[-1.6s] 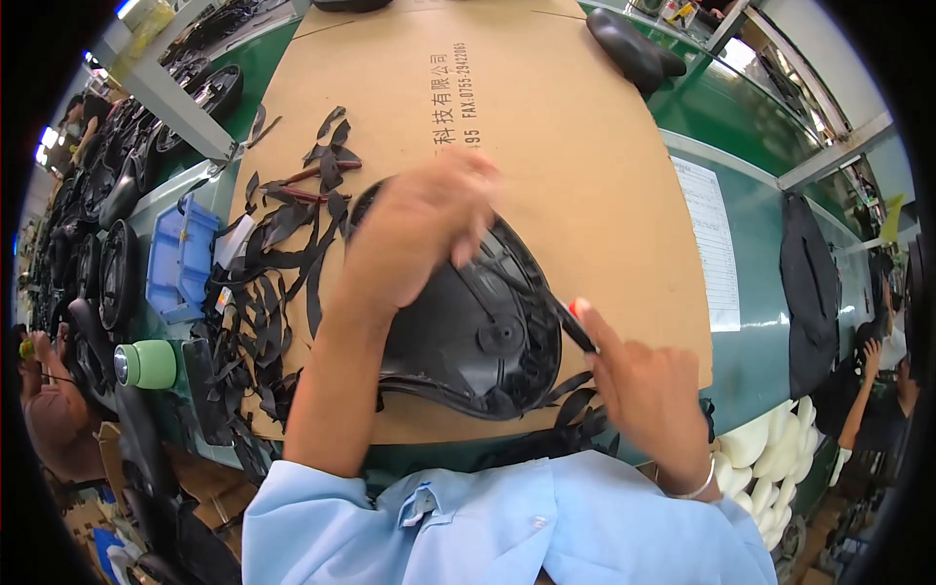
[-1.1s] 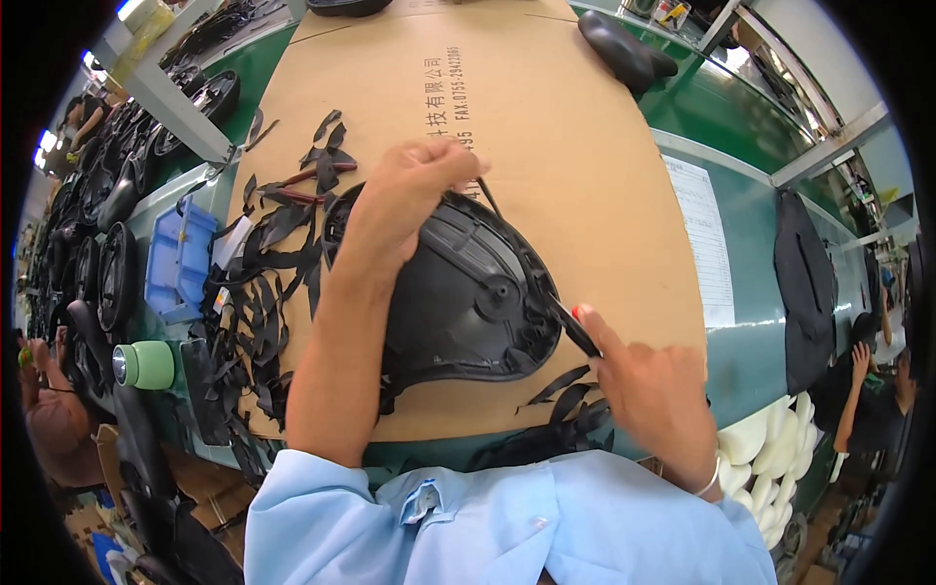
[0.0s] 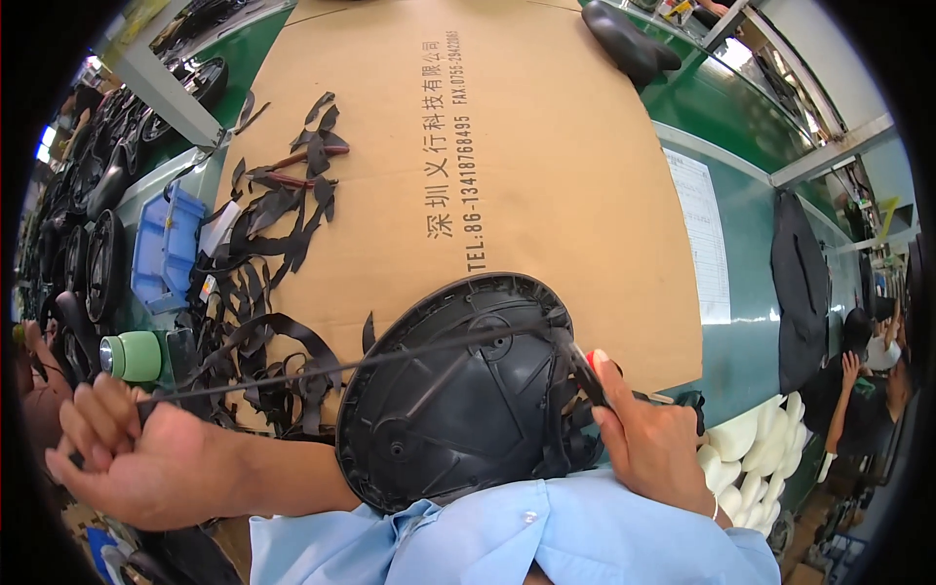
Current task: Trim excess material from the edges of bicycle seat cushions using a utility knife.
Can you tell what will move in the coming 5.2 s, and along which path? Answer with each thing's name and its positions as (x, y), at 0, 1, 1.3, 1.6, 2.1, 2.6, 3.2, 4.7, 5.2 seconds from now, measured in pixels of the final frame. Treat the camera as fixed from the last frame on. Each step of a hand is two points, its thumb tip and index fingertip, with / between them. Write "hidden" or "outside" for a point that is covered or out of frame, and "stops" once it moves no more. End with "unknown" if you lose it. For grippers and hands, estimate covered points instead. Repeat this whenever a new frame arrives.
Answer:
red utility knife: (588, 377) (560, 272) (651, 239) (643, 257) (646, 146) (663, 84) (547, 237) (542, 302) (559, 322)
black bicycle seat: (453, 392) (446, 393) (423, 301) (279, 39) outside outside outside hidden hidden
black bicycle seat with green sticker: (627, 41) (627, 41) (627, 41) (627, 41) (627, 41) (638, 42) (595, 79) (385, 347) (376, 343)
black trimmed strip: (336, 367) hidden hidden (466, 241) stops
left hand: (49, 416)/(95, 449) (377, 324)/(365, 319) (382, 219)/(388, 230) (302, 90)/(315, 98) (519, 196)/(524, 201) (496, 185)/(503, 195) (441, 151)/(463, 141) (495, 310)/(483, 313) (494, 331)/(483, 337)
right hand: (599, 416)/(604, 352) (540, 313)/(559, 261) (649, 237)/(644, 217) (643, 261)/(640, 250) (631, 141)/(633, 131) (660, 69)/(669, 75) (564, 248)/(556, 191) (525, 335)/(532, 293) (591, 350)/(570, 297)

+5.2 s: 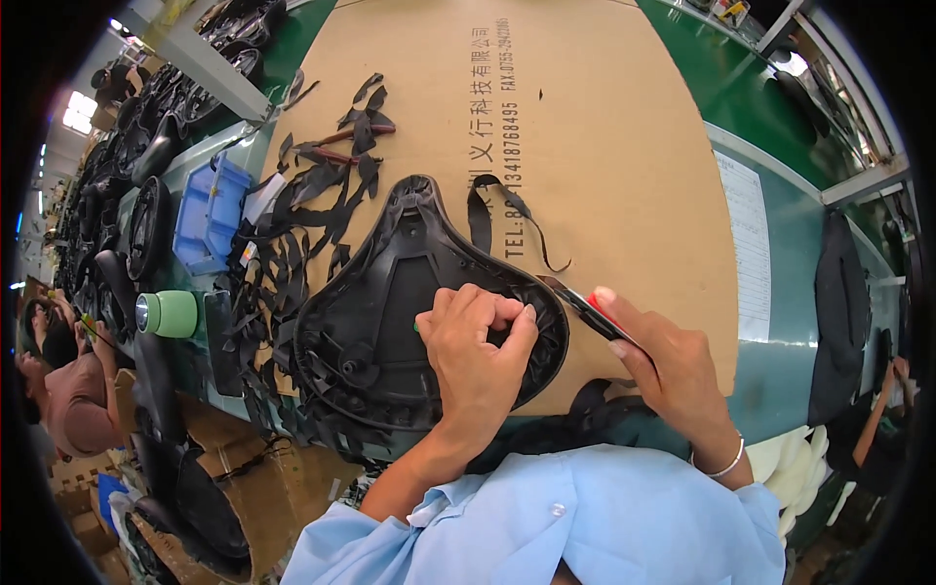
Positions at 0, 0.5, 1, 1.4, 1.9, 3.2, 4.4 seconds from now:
red utility knife: (592, 314) (599, 328) (590, 372) (588, 390) (541, 223) (564, 272) (592, 307)
black bicycle seat with green sticker: (407, 314) (410, 308) (401, 309) (408, 302) (427, 297) (460, 313) (444, 278)
left hand: (527, 316)/(515, 321) (525, 328)/(514, 331) (491, 321)/(484, 321) (475, 310)/(468, 304) (496, 167)/(490, 167) (513, 199)/(496, 210) (394, 293)/(386, 250)
right hand: (622, 347)/(605, 290) (641, 373)/(610, 307) (615, 427)/(603, 360) (612, 442)/(601, 374) (597, 271)/(558, 215) (597, 317)/(572, 251) (608, 352)/(592, 290)

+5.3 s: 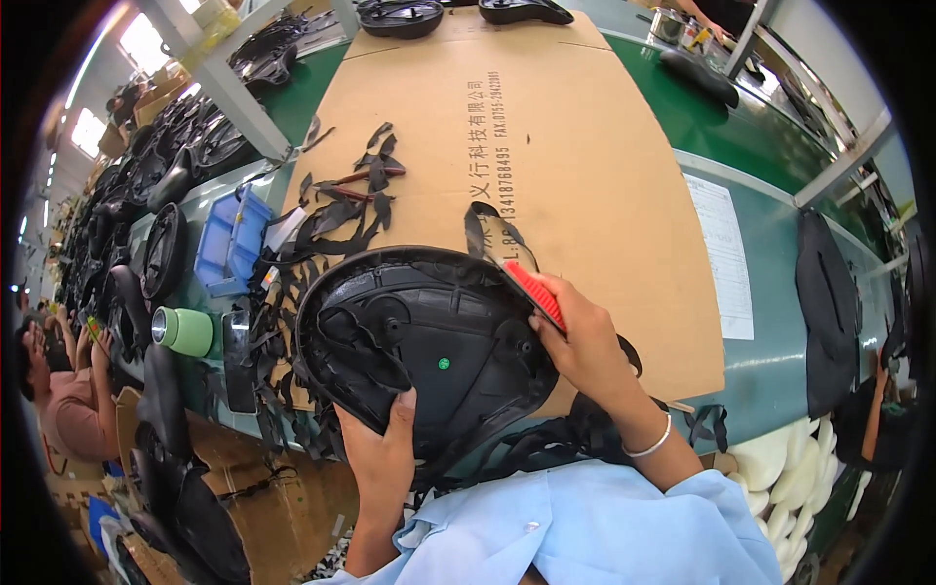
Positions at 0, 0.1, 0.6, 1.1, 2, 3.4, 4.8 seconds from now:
red utility knife: (535, 292) (547, 305) (602, 208) (617, 288) (659, 297) (590, 252) (627, 209)
black bicycle seat with green sticker: (427, 348) (414, 350) (513, 349) (504, 368) (490, 358) (499, 361) (280, 66)
left hand: (411, 393)/(350, 362) (401, 388)/(356, 361) (530, 374)/(505, 351) (568, 301)/(539, 305) (267, 225)/(290, 228) (338, 359)/(382, 401) (381, 134)/(376, 135)
right hand: (538, 321)/(542, 266) (526, 356)/(522, 303) (577, 253)/(574, 214) (646, 314)/(624, 270) (641, 320)/(666, 278) (580, 288)/(586, 258) (637, 207)/(633, 210)

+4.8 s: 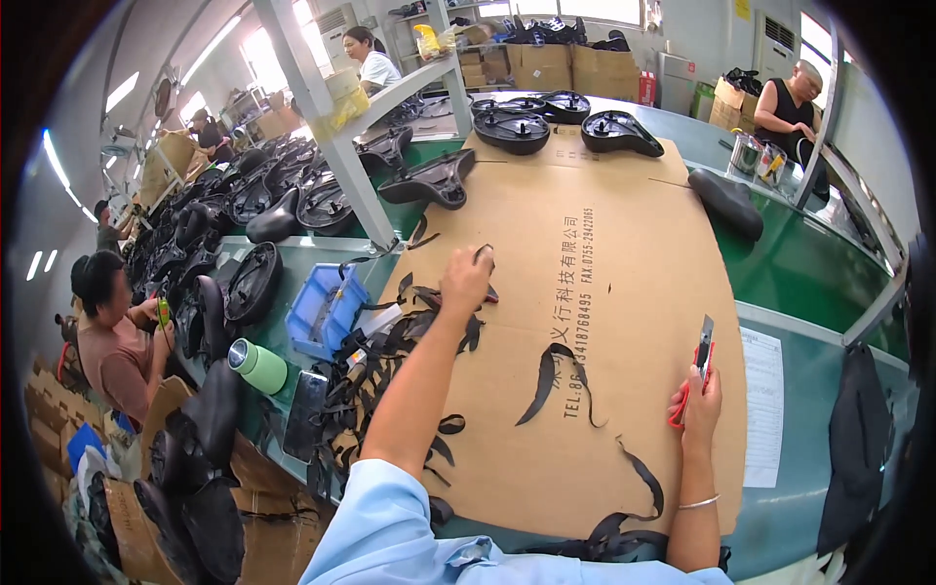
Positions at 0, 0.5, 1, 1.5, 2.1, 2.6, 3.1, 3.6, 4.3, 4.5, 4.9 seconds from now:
red utility knife: (698, 369) (710, 377) (702, 373) (712, 369) (713, 372) (710, 372) (710, 369) (715, 387) (729, 250) (732, 227) (759, 258)
black bicycle seat: (727, 203) (727, 203) (727, 203) (727, 203) (727, 203) (727, 203) (727, 203) (727, 203) (727, 203) (746, 204) (749, 218)
pile of black trimmed scraps: (388, 373) (388, 373) (400, 397) (368, 456) (376, 422) (356, 494) hidden hidden hidden hidden hidden
black trimmed strip: (546, 377) (577, 490) hidden hidden hidden hidden hidden hidden hidden hidden hidden
left hand: (505, 258)/(501, 256) (623, 556)/(639, 536) (470, 376)/(459, 352) (388, 501)/(376, 503) (396, 444)/(390, 433) (365, 509)/(352, 506) (584, 428)/(578, 418) (678, 431)/(674, 428) (657, 432)/(652, 431) (650, 439)/(645, 438) (643, 427)/(635, 430)
right hand: (706, 368)/(703, 370) (711, 366)/(707, 369) (707, 366)/(705, 373) (707, 365)/(705, 370) (709, 368)/(706, 372) (709, 373)/(708, 362) (706, 368)/(703, 368) (717, 376)/(716, 370) (719, 237)/(726, 239) (729, 215)/(733, 217) (759, 247)/(766, 249)

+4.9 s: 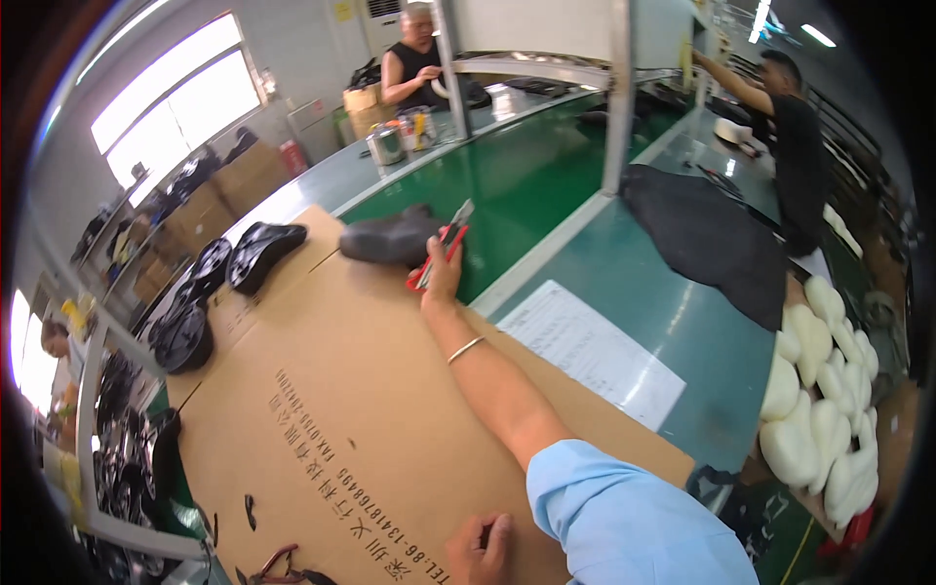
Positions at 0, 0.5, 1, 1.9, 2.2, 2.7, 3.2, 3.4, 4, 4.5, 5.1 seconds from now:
red utility knife: (445, 246) (505, 342) (498, 427) (483, 562) (487, 561) (496, 562) (507, 560) (507, 560) (500, 560) (523, 538) (514, 555)
black bicycle seat: (392, 238) (492, 384) (490, 557) outside outside outside outside outside outside outside outside
left hand: (506, 517)/(504, 519) (389, 519)/(400, 513) (362, 542)/(368, 516) outside outside outside outside outside outside outside outside
right hand: (435, 238)/(445, 229) (485, 350)/(476, 324) outside outside/(481, 558) outside/(490, 557) outside/(496, 559) outside/(501, 562) outside/(493, 559) outside/(488, 559) (516, 584)/(509, 550) outside/(509, 567)

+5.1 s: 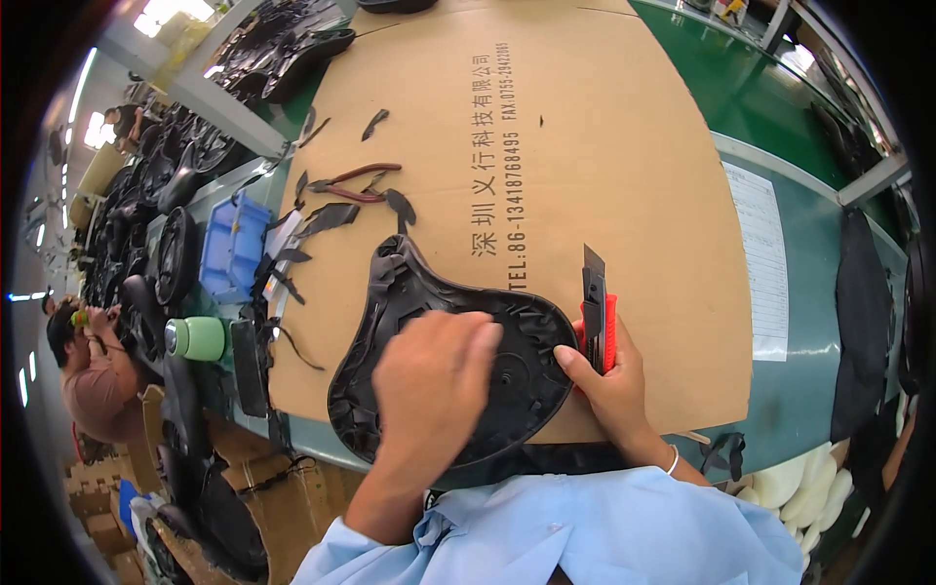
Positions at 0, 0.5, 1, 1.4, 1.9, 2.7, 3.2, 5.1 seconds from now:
red utility knife: (597, 314) (588, 334) (601, 361) (598, 356) (568, 321) (543, 302) (549, 344) (556, 311)
black bicycle seat: (431, 358) (427, 365) (426, 364) (423, 364) (410, 339) (431, 366) (415, 340) (446, 401)
left hand: (485, 331)/(474, 325) (536, 328)/(518, 344) (523, 341)/(505, 370) (516, 354)/(501, 385) (487, 317)/(488, 335) (450, 235)/(448, 231) (371, 191)/(384, 202) (467, 334)/(447, 335)
right hand: (561, 348)/(575, 325) (585, 366)/(591, 325) (639, 392)/(586, 346) (637, 389)/(580, 344) (614, 364)/(581, 305) (580, 340)/(547, 276) (582, 386)/(557, 315) (608, 319)/(547, 292)

